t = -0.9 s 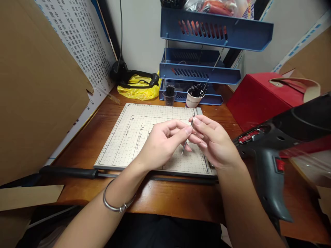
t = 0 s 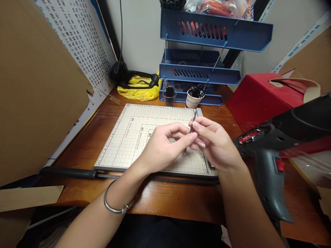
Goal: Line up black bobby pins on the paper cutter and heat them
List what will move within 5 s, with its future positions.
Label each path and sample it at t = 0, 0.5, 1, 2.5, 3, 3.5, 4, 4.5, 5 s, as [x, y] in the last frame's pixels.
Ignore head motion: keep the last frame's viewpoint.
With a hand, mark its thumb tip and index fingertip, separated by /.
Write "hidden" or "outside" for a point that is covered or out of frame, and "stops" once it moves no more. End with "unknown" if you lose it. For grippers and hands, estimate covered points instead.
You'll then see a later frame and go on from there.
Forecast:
single black pin: [191, 129] [208, 116] [179, 118] [203, 90] hidden hidden hidden hidden hidden
white paper cup of black pins: [194, 99] [194, 99] [194, 99] [194, 99] [194, 99] [192, 98] [166, 97] [150, 120] [150, 118]
left hand: [205, 135]/[198, 143] [199, 137]/[194, 144] [182, 117]/[179, 111] [191, 130]/[191, 138] [192, 134]/[193, 141] [190, 133]/[192, 137] [179, 111]/[145, 91] [159, 100]/[148, 94] [157, 102]/[153, 99]
right hand: [191, 122]/[190, 128] [211, 93]/[212, 104] [182, 121]/[180, 128] [209, 85]/[209, 84] [208, 89]/[208, 88] [185, 103]/[192, 96] [163, 110]/[170, 91] [159, 129]/[154, 107] [162, 129]/[153, 107]

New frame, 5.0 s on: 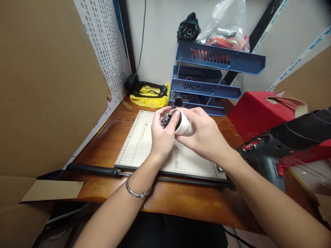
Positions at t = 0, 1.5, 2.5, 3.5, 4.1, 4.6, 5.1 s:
white paper cup of black pins: [179, 123] [194, 115] [198, 106] [203, 107] stops
left hand: [179, 111]/[173, 108] [180, 116]/[172, 99] [198, 132]/[196, 124] [203, 144]/[199, 142] [202, 145]/[195, 145] stops
right hand: [179, 134]/[173, 114] [184, 125]/[195, 106] [191, 109]/[205, 97] [184, 101]/[185, 100] [182, 103]/[181, 101] [180, 106]/[183, 103] [182, 107]/[181, 100]

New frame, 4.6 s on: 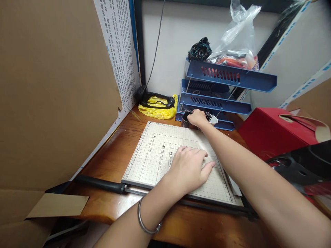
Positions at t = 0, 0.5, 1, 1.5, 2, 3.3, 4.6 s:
clear plastic cup of black pins: [187, 118] [186, 118] [195, 125] [207, 145] [222, 147] [213, 146] [212, 148]
left hand: [214, 164]/[206, 163] [212, 163]/[207, 161] [192, 137]/[173, 115] [204, 155]/[195, 128] [212, 161]/[198, 123] [198, 149]/[200, 133] [197, 151]/[200, 136]
right hand: [188, 118]/[190, 115] [190, 119]/[189, 112] [197, 119]/[193, 108] [200, 138]/[201, 132] [211, 148]/[206, 131] [206, 146]/[203, 145] [207, 144]/[204, 146]

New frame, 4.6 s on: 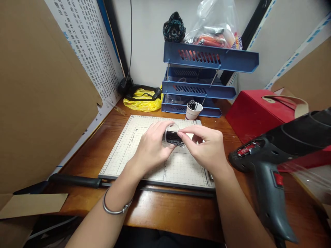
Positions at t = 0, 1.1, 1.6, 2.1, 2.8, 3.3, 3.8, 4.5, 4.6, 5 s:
clear plastic cup of black pins: [172, 136] [169, 135] [162, 130] [153, 125] [151, 122] [163, 126] [161, 109] [167, 109] [167, 109] [180, 112]
small bunch of black pins: hidden [178, 127] [193, 117] [193, 131] [193, 147] [185, 147] stops
left hand: [174, 141]/[175, 125] [175, 139]/[173, 123] [170, 134]/[164, 122] [159, 126]/[152, 114] [160, 125]/[150, 112] [170, 133]/[162, 116] [169, 131]/[150, 110] [170, 141]/[164, 134] [171, 142]/[166, 136] [189, 163]/[186, 141]
right hand: [180, 133]/[178, 135] [190, 128]/[187, 127] [207, 117]/[207, 117] unknown

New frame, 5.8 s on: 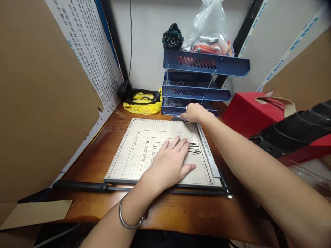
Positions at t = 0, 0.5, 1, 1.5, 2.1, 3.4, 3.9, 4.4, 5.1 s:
white paper cup of black pins: [188, 107] [188, 107] [192, 111] [197, 111] [197, 113] [191, 112] stops
clear plastic cup of black pins: [179, 116] [179, 117] [181, 115] [179, 115] [171, 112] [174, 112] [172, 112] [170, 111] [173, 112]
left hand: [196, 164]/[190, 142] [177, 126]/[174, 123] [186, 114]/[181, 114] [186, 113]/[181, 115] [173, 108]/[170, 111] [173, 109]/[170, 112] unknown
right hand: [181, 116]/[186, 113] [184, 113]/[190, 112] [190, 114]/[201, 111] [196, 114]/[200, 114] [196, 115]/[204, 113] [192, 115]/[195, 111] [193, 115]/[196, 108] [195, 115]/[198, 112] [198, 140]/[194, 142]

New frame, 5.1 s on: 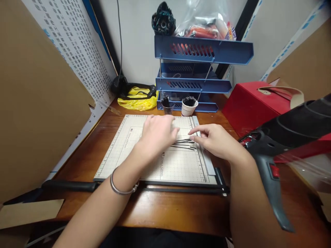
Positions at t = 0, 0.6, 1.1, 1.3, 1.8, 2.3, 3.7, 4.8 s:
small bunch of black pins: [183, 144] [187, 145] [187, 144] [187, 144] [187, 144] [187, 145] [186, 144] [191, 146]
left hand: [178, 129]/[172, 125] [179, 145]/[180, 148] [180, 144]/[177, 148] [180, 143]/[177, 148] [179, 143]/[178, 149] [180, 143]/[179, 149] [181, 143]/[181, 148] [189, 147]/[185, 145]
right hand: [192, 137]/[188, 138] [197, 147]/[193, 152] [202, 145]/[199, 149] [200, 146]/[199, 150] [201, 147]/[200, 152] [203, 150]/[198, 152] [197, 148]/[193, 153] [199, 138]/[197, 139]

